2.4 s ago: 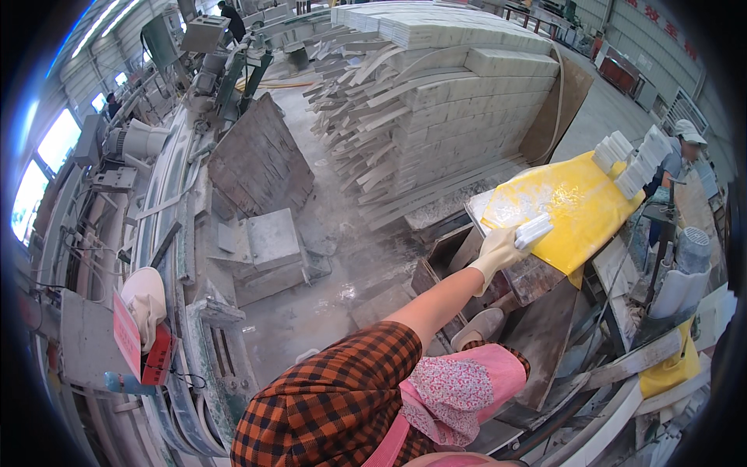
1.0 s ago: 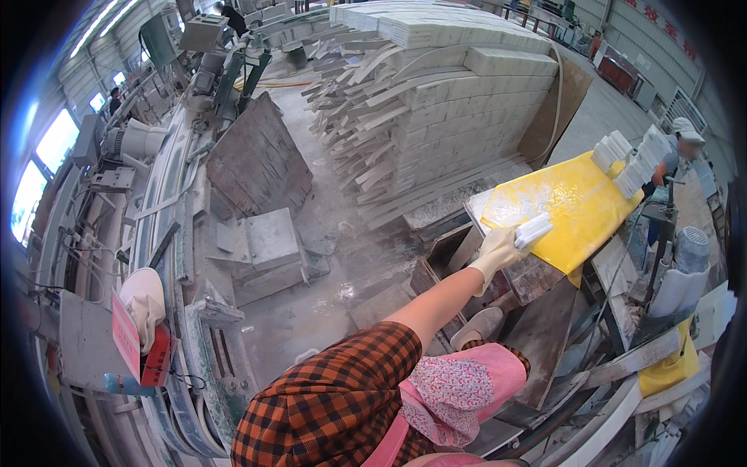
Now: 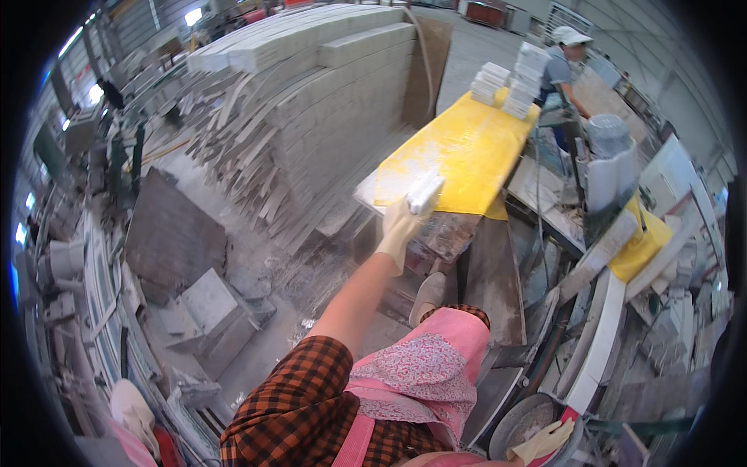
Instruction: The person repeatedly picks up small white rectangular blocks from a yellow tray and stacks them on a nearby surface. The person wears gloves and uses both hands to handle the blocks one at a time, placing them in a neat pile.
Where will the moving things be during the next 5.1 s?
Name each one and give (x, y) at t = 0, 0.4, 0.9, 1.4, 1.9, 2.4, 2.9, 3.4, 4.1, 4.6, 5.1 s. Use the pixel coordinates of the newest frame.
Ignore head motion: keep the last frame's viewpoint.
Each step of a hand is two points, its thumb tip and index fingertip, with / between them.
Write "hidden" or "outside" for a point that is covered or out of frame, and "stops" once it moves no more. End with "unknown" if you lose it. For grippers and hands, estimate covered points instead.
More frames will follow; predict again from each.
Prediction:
small bunch of white marble tiles: hidden hidden hidden hidden hidden hidden hidden (555, 251) (442, 198) hidden hidden
left hand: (431, 208)/(416, 198) (428, 211)/(412, 203) (425, 210)/(407, 200) (428, 211)/(412, 203) (431, 211)/(418, 201) (431, 209)/(418, 201) (432, 207)/(422, 201) (436, 213)/(428, 206) (441, 235)/(414, 192) (445, 230)/(412, 195) (422, 216)/(403, 193)
right hand: (561, 423)/(572, 422) (554, 422)/(573, 420) (563, 410)/(589, 399) (577, 396)/(593, 389) (580, 386)/(596, 372) (580, 381)/(595, 365) (597, 372)/(599, 368) (567, 251)/(561, 245) (422, 207)/(434, 197) (560, 310)/(563, 299) (584, 398)/(595, 392)

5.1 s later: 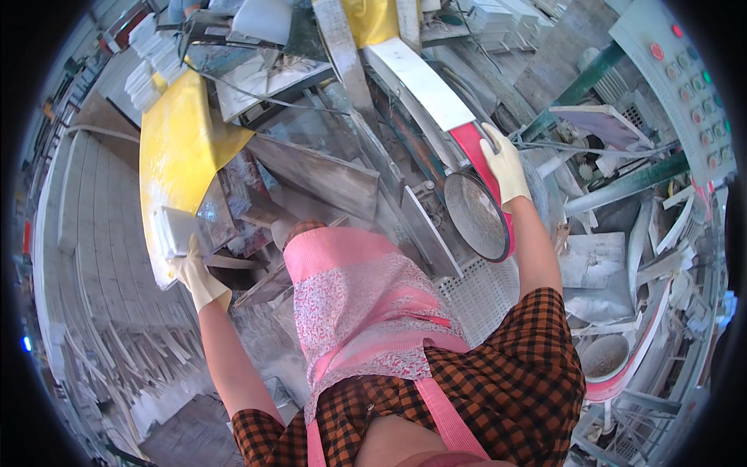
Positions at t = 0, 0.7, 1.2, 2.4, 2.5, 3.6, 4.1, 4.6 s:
stack of white marble tiles: (179, 232) (179, 239) (178, 233) (178, 213) (178, 212) (186, 215) (189, 218) (185, 230)
small bunch of white marble tiles: (449, 112) (446, 100) (431, 79) (182, 215) (180, 220) hidden hidden hidden
left hand: (194, 233)/(175, 238) (192, 240)/(166, 247) (200, 234)/(173, 250) (227, 224)/(174, 236) (227, 224)/(175, 236) (188, 222)/(177, 224) (211, 221)/(163, 243) (202, 230)/(164, 244)
right hand: (482, 139)/(485, 124) (444, 116)/(445, 94) (439, 94)/(429, 72) (172, 235)/(182, 206) (172, 238)/(181, 209) (178, 160)/(179, 174) (181, 190)/(180, 192) (193, 189)/(192, 167)

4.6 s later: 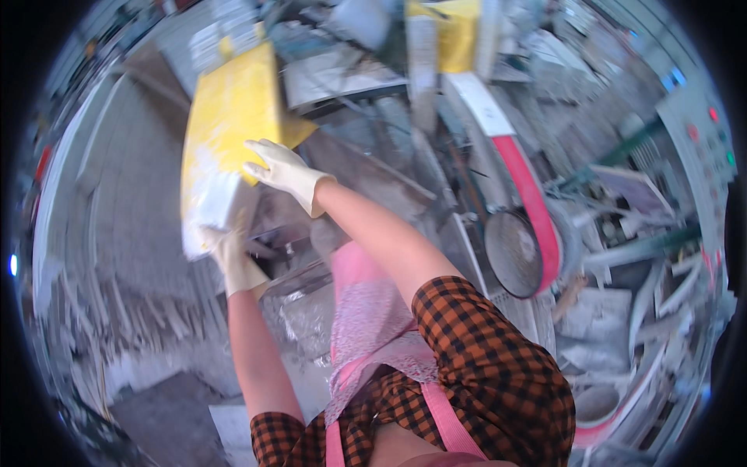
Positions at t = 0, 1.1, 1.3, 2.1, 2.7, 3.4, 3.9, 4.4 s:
stack of white marble tiles: (224, 207) (225, 202) (227, 202) (233, 203) (205, 211) (161, 117) (212, 25) (215, 25)
left hand: (243, 211)/(198, 215) (231, 208)/(213, 199) (219, 205)/(206, 202) (245, 201)/(214, 198) (190, 202)/(212, 203) (149, 112)/(162, 113) (198, 15)/(207, 20) (201, 18)/(204, 30)
right hand: (249, 168)/(251, 145) (474, 182)/(480, 184) (473, 181)/(473, 177) (467, 190)/(470, 190) (314, 203)/(313, 201) (221, 135)/(226, 121) (217, 140)/(224, 122) (214, 140)/(220, 124)

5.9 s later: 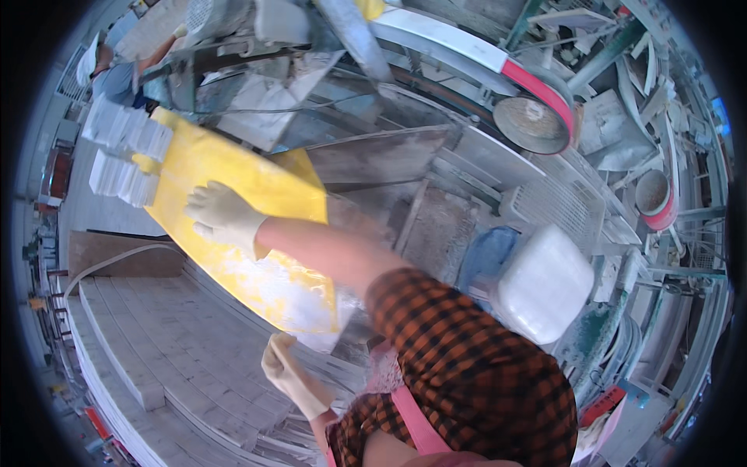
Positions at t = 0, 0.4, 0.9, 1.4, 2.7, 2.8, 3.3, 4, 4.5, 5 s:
small stack of white marble tiles: (488, 56) (488, 56) (488, 56) (492, 62) (398, 84) (354, 142) (307, 275) (310, 286) (313, 298) (311, 294)
left hand: (275, 341)/(293, 346) (326, 280)/(322, 271) (324, 245)/(297, 234) (303, 232)/(286, 235) (311, 209)/(293, 215) (305, 226)/(288, 230) (291, 261)/(280, 274) (289, 284)/(284, 285) (294, 298)/(288, 305) (291, 288)/(281, 295)
right hand: (199, 230)/(200, 219) (457, 126)/(455, 107) (529, 108)/(529, 89) (496, 84)/(483, 56) (395, 80)/(387, 79) (358, 135)/(345, 134) (325, 286)/(301, 277) (403, 39)/(399, 26) (374, 47)/(370, 26) (399, 55)/(393, 33)

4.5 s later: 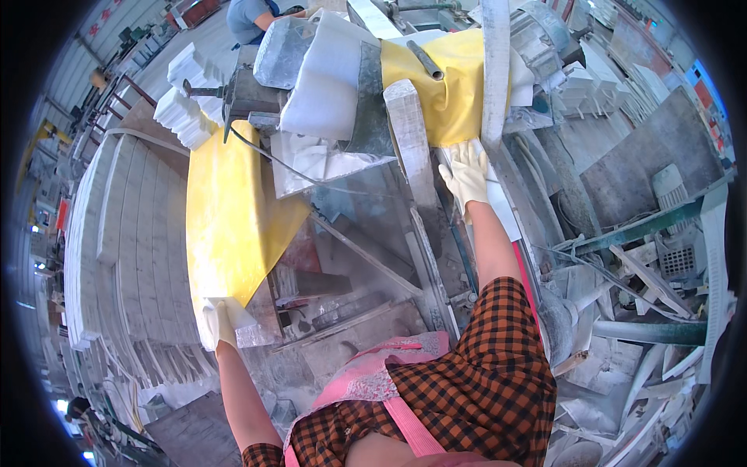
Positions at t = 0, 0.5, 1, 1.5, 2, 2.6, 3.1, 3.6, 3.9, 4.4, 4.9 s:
small stack of white marble tiles: (229, 314) (230, 311) (229, 305) (233, 301) (232, 299) (230, 297) (236, 296) (223, 300) (231, 294) (227, 298) (225, 298)
small bunch of white marble tiles: hidden hidden (508, 281) (513, 276) (507, 250) (504, 238) (305, 255) (233, 292) hidden hidden hidden
square white marble tile: hidden (488, 221) (488, 221) (488, 221) (488, 221) (488, 221) (488, 221) (488, 221) (488, 221) (491, 228) (495, 206)
left hand: (219, 304)/(217, 301) (223, 296)/(218, 291) (221, 293)/(222, 287) (224, 287)/(218, 282) (227, 286)/(218, 281) (228, 287)/(220, 283) (229, 284)/(222, 281) (221, 275)/(233, 279) (227, 279)/(211, 278) (219, 285)/(212, 279) (226, 285)/(215, 281)
right hand: (440, 167)/(455, 143) (453, 194)/(466, 168) (475, 229)/(480, 200) (502, 296)/(509, 264) (498, 266)/(503, 240) (498, 250)/(500, 227) (306, 255)/(304, 247) (219, 296)/(225, 270) (245, 297)/(246, 281) (499, 241)/(500, 216) (493, 210)/(497, 205)

